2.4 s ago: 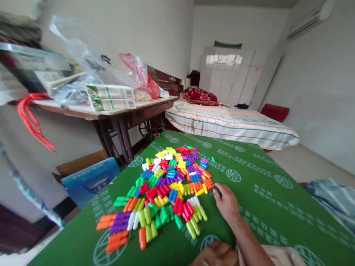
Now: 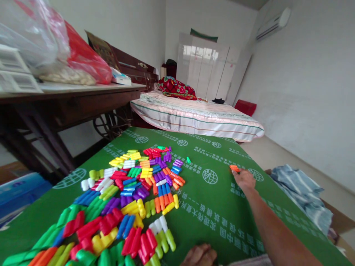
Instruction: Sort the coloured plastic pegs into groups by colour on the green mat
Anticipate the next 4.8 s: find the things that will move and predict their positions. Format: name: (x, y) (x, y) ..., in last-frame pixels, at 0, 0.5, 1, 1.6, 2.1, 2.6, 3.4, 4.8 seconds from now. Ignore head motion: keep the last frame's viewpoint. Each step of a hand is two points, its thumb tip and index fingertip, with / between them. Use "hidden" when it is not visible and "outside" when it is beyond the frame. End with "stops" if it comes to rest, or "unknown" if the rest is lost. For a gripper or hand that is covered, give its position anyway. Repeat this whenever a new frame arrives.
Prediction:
second bunch of orange pegs: (180, 181) (180, 181) (180, 181) (182, 184) (189, 183) (196, 186) (195, 208) (236, 182)
third bunch of orange pegs: (174, 176) (174, 176) (174, 176) (174, 176) (183, 181) (187, 183) (184, 217) (200, 231)
right hand: (234, 170)/(238, 172) (240, 168)/(245, 172) (231, 171)/(236, 169) (178, 188)/(175, 184) (190, 186)/(186, 184) (195, 183)/(195, 180) (193, 201)/(191, 199) (239, 183)/(235, 182)

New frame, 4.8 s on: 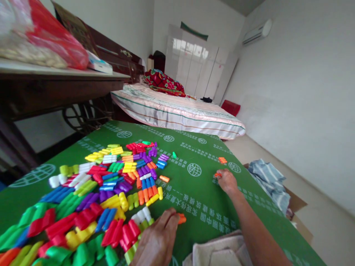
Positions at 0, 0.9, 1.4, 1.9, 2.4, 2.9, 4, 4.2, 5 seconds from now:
second bunch of orange pegs: (217, 176) (224, 166) (230, 170) stops
third bunch of orange pegs: (181, 219) (179, 219) (177, 218) (199, 186) (222, 168) (221, 168) (222, 173) stops
left hand: (169, 228)/(181, 218) (171, 228)/(180, 222) (173, 221)/(178, 222) (176, 226)/(179, 219) (174, 228)/(179, 223) (176, 234)/(179, 231) outside outside outside
right hand: (219, 176)/(216, 175) (221, 169)/(222, 165) (181, 224)/(180, 226) (201, 191)/(199, 190) (223, 170)/(220, 165) (225, 171)/(222, 170) (165, 211)/(163, 209) (161, 228)/(157, 223) (165, 235)/(153, 233)

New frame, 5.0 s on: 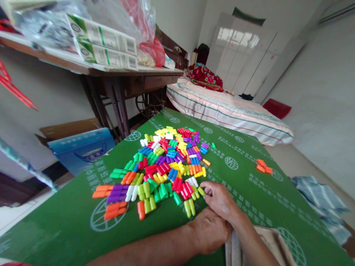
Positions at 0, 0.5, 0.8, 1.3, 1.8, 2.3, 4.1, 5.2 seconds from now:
first bunch of lime green pegs: (198, 193) (196, 194) (198, 194) (204, 190) (215, 188) (218, 185) (277, 184) (278, 183)
bunch of white pegs: (192, 183) (191, 183) (191, 182) (197, 183) (206, 184) (208, 180) stops
left hand: (223, 233)/(225, 229) (217, 240)/(215, 240) (218, 242)/(213, 243) (223, 236)/(224, 233) (225, 218)/(223, 214) (211, 200)/(212, 189) (223, 207)/(220, 198) (221, 233)/(223, 230)
right hand: (207, 196)/(198, 191) (198, 202)/(190, 188) (200, 201)/(191, 188) (209, 196)/(199, 186) (221, 195)/(208, 187) (218, 192)/(213, 184) (284, 190)/(275, 177) unknown

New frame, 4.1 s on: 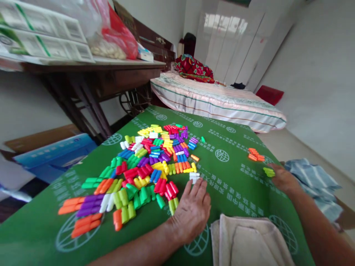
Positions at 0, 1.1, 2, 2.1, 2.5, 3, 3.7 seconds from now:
second bunch of lime green pegs: (174, 205) hidden (272, 180) (272, 180) (273, 179) (276, 181) (276, 181)
left hand: (210, 206)/(208, 196) (212, 233)/(214, 228) (217, 229)/(220, 217) (218, 228)/(220, 217) (216, 226)/(220, 216) (216, 223)/(219, 216) (212, 214)/(212, 216)

